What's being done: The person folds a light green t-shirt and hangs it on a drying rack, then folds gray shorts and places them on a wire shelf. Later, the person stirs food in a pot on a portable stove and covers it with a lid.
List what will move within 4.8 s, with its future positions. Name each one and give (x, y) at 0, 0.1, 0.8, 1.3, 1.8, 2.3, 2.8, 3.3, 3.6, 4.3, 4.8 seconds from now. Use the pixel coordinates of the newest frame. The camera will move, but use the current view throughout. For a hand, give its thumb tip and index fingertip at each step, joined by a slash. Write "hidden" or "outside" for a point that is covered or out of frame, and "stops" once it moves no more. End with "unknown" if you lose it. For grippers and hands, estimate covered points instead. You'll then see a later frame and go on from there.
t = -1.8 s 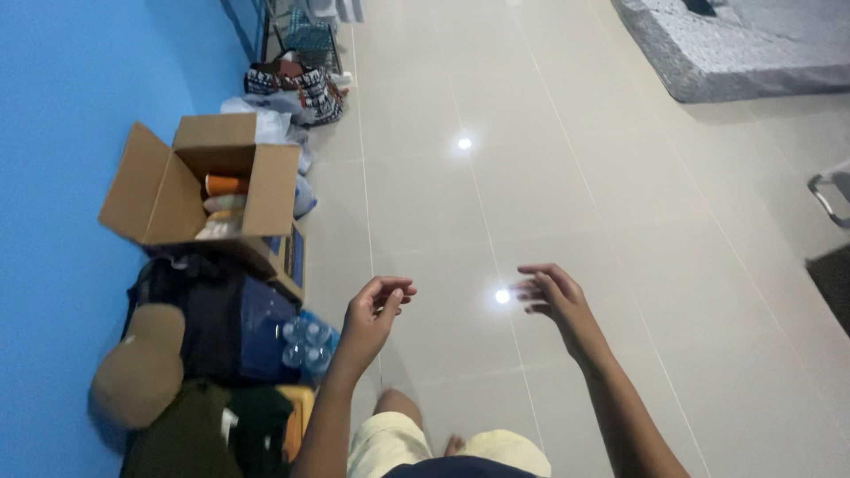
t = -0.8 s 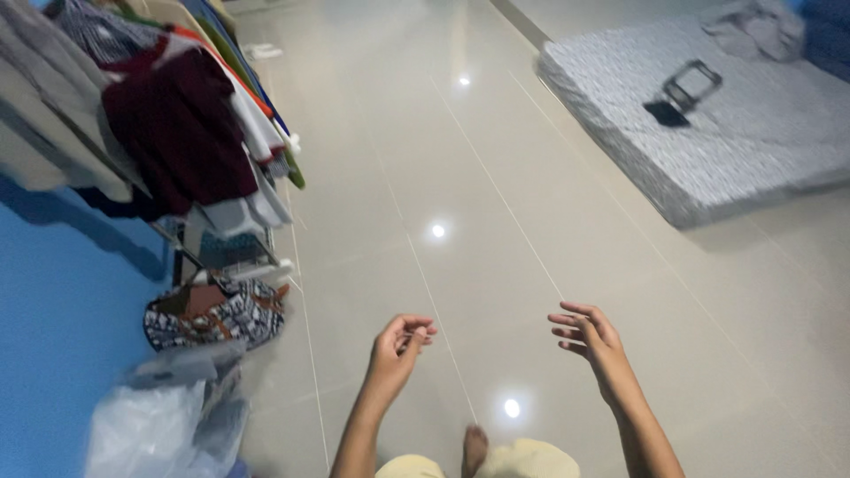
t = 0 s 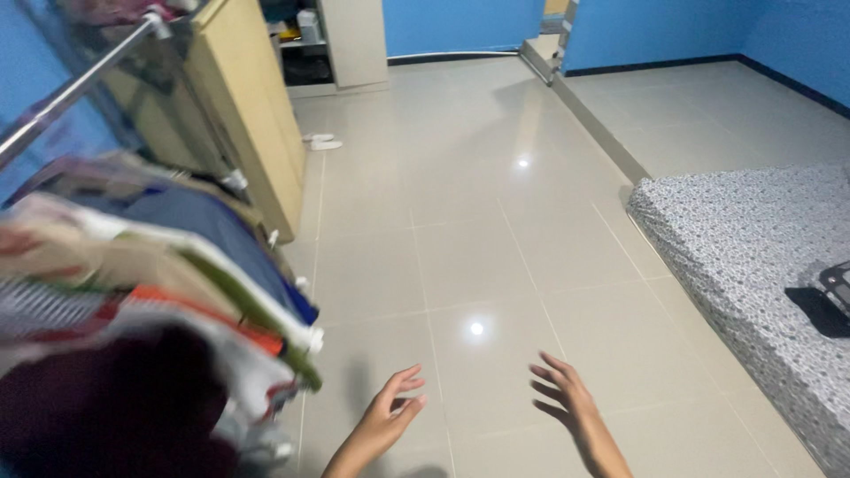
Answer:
left hand: (422, 399)/(420, 370) (447, 327)/(447, 309) (452, 115)/(450, 114) (468, 42)/(467, 46) (493, 2)/(492, 5) outside outside outside outside outside outside
right hand: (561, 373)/(545, 358) (580, 327)/(565, 321) (510, 74)/(501, 83) (500, 24)/(496, 32) outside/(518, 5) outside outside outside outside outside outside

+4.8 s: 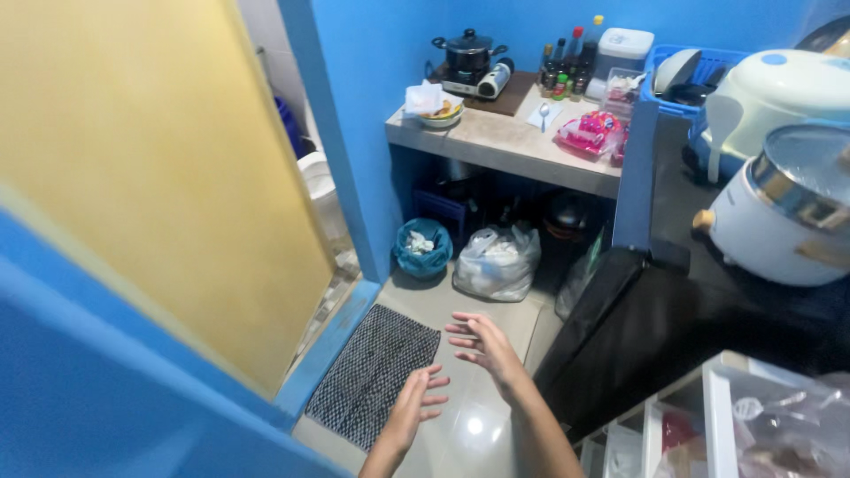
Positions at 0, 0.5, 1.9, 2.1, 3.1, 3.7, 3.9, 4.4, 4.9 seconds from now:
metal spoon: (543, 117) (543, 117) (542, 119) (541, 125) (517, 70) (561, 66) (560, 78) (537, 83) (513, 36)
glass pot lid with black knob: (469, 41) (469, 41) (469, 41) (469, 41) (468, 44) (513, 50) (514, 87) (503, 119) (503, 121)
left hand: (420, 375)/(437, 369) (473, 204)/(482, 206) (529, 122)/(534, 120) (529, 125)/(532, 122) (472, 31)/(462, 29) (514, 34)/(507, 28) (518, 67)/(515, 64) (508, 101)/(503, 93) (473, 44)/(473, 46)
right hand: (475, 323)/(457, 318) (513, 178)/(500, 180) (540, 129)/(545, 124) (539, 133)/(545, 132) (513, 72)/(511, 74) (554, 68)/(554, 68) (553, 83)/(552, 81) (542, 83)/(543, 84) (526, 28)/(525, 30)

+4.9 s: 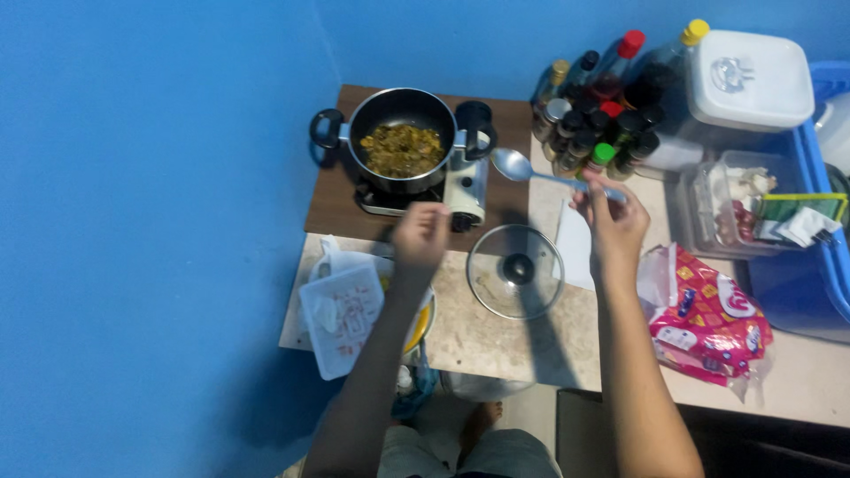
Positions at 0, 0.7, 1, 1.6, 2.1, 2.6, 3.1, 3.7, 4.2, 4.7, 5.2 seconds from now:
metal spoon: (547, 177) (391, 136) (390, 136) (397, 139) (392, 125) (393, 140) (396, 134) (426, 136) (401, 149) (403, 115) (416, 122)
left hand: (444, 213)/(443, 212) (293, 194)/(294, 187) (293, 160)/(300, 148) (274, 152)/(287, 139) (279, 159)/(298, 148) (271, 165)/(292, 153) (271, 169)/(294, 159) (276, 169)/(299, 158) (268, 169)/(289, 155) (267, 171)/(291, 160) (257, 173)/(284, 161)
right hand: (595, 184)/(588, 176) (404, 132)/(399, 125) (404, 126)/(401, 122) (418, 117)/(414, 121) (410, 118)/(408, 115) (411, 125)/(408, 126) (408, 124)/(405, 119) (434, 137)/(434, 131) (418, 125)/(415, 126) (413, 112)/(406, 105) (429, 120)/(424, 111)

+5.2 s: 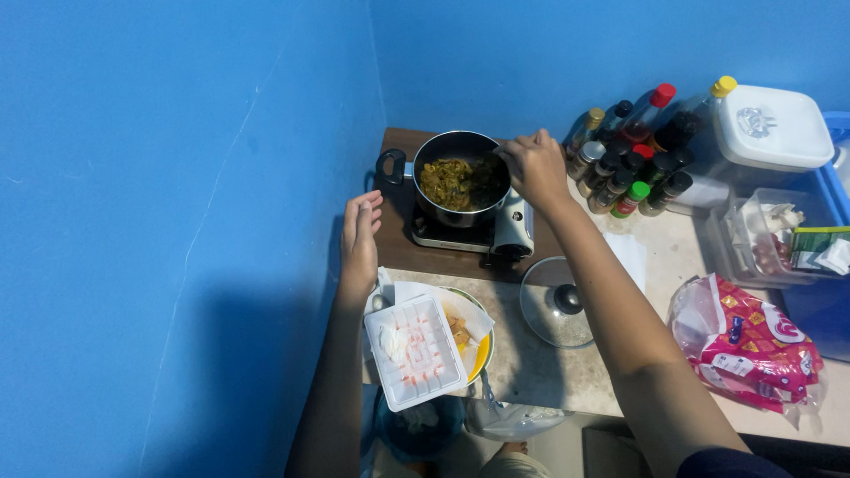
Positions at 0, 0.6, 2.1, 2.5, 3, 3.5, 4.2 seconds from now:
metal spoon: (493, 159) (458, 175) (476, 185) (486, 167) (466, 165) (459, 172) (479, 200)
right hand: (505, 158)/(501, 149) (475, 182)/(460, 170) (485, 184)/(478, 176) (496, 171)/(489, 158) (475, 164)/(471, 156) (468, 174)/(461, 165) (493, 202)/(486, 197)

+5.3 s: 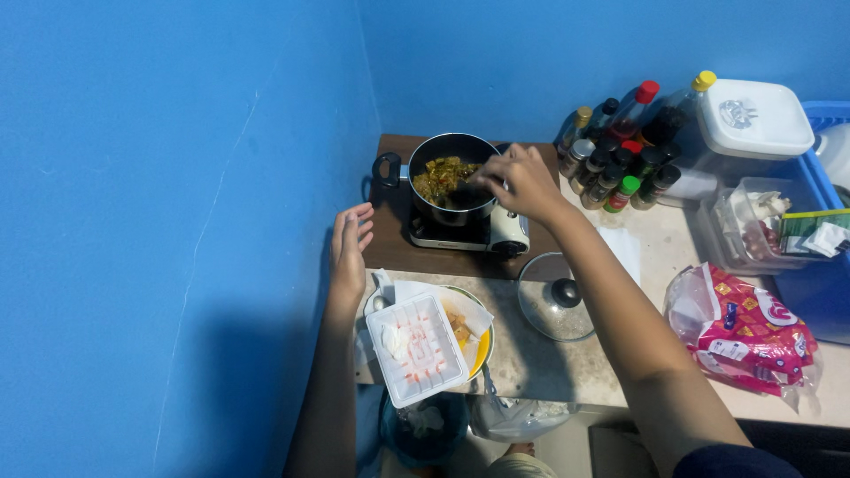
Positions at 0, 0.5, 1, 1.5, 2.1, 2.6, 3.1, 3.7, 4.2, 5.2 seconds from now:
metal spoon: (470, 186) (482, 168) (481, 160) (439, 168) (481, 172) (455, 176) (472, 172) (482, 176) (513, 156) (510, 149)
left hand: (347, 215)/(366, 206) (345, 216)/(364, 208) (348, 215)/(367, 206) (348, 215)/(369, 206) (350, 214)/(373, 206) (349, 217)/(371, 209) (350, 219)/(372, 211) (356, 215)/(378, 208) (423, 168)/(426, 150) (439, 132)/(435, 116)
right hand: (487, 186)/(477, 182) (492, 165)/(485, 159) (495, 154)/(487, 149) (455, 179)/(441, 169) (499, 176)/(490, 164) (467, 182)/(455, 171) (487, 175)/(480, 162) (496, 178)/(488, 166) (543, 156)/(536, 151) (522, 159)/(518, 148)

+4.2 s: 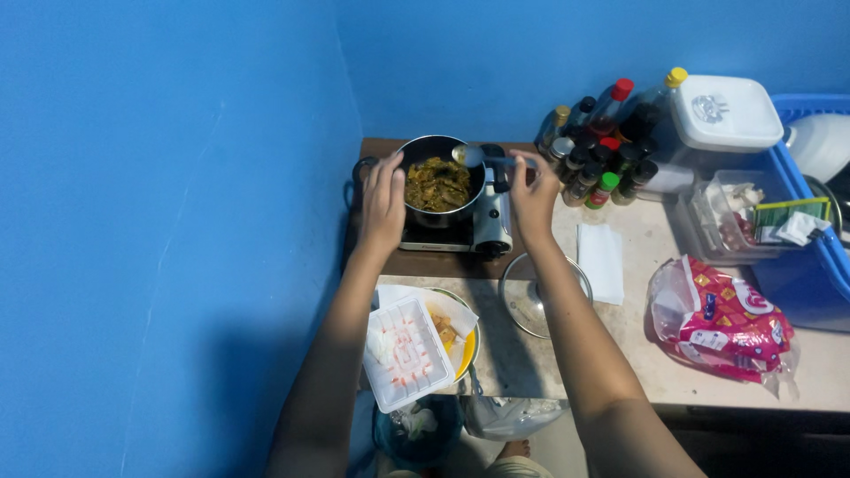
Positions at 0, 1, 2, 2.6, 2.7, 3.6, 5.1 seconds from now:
metal spoon: (489, 158) (485, 151) (465, 160) (458, 168) (459, 169) (453, 178) (463, 179)
left hand: (398, 172)/(401, 154) (415, 136)/(411, 121) (367, 178)/(376, 158) (363, 181)/(375, 162) (363, 181)/(376, 163) (360, 191)/(372, 169) (379, 183)/(391, 163)
right hand: (517, 157)/(511, 152) (497, 160)/(493, 150) (482, 160)/(479, 156) (472, 159)/(468, 155) (472, 161)/(468, 157) (467, 182)/(457, 175) (483, 196)/(471, 178)

